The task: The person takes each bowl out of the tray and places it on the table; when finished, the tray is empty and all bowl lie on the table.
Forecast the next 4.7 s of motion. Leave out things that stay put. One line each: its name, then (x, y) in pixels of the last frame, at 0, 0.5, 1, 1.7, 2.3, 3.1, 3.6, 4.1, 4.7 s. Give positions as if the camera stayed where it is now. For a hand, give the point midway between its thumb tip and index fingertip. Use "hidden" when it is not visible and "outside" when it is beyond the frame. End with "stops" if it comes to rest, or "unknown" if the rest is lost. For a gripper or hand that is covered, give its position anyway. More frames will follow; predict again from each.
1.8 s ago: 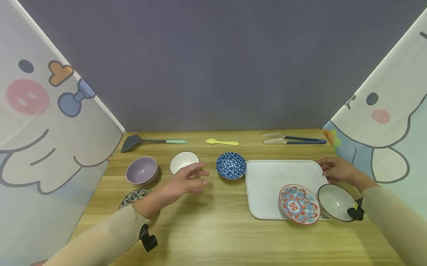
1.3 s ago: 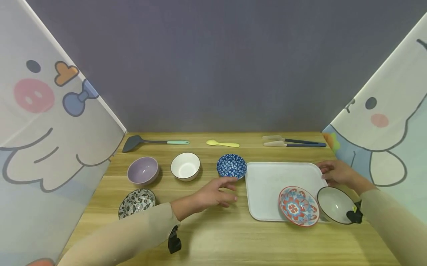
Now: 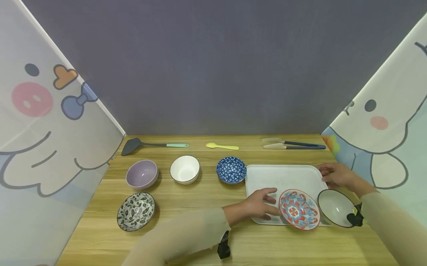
red and blue patterned bowl: (299, 209) (299, 209) (299, 209) (298, 210) (279, 207) (236, 202) (208, 202) (193, 205) (191, 206)
left hand: (281, 205) (286, 206) (289, 207) (289, 207) (267, 205) (221, 200) (192, 204) (176, 208) (174, 208)

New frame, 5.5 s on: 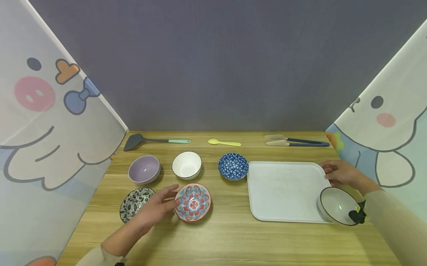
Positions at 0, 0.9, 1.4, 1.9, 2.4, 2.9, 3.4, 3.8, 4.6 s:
large white bowl with dark rim: (339, 206) (339, 206) (339, 206) (339, 206) (339, 206) (339, 206) (336, 206) (333, 207) (312, 199)
left hand: (176, 197) (245, 180) (295, 191) (317, 200) (324, 202) (332, 204) (328, 204) (324, 205) (302, 196)

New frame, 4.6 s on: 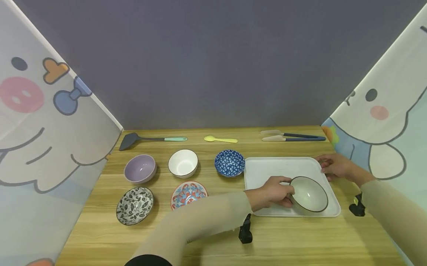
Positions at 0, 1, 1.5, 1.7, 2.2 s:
large white bowl with dark rim: (308, 194) (248, 190) (240, 198) stops
left hand: (299, 191) (235, 187) (229, 194) stops

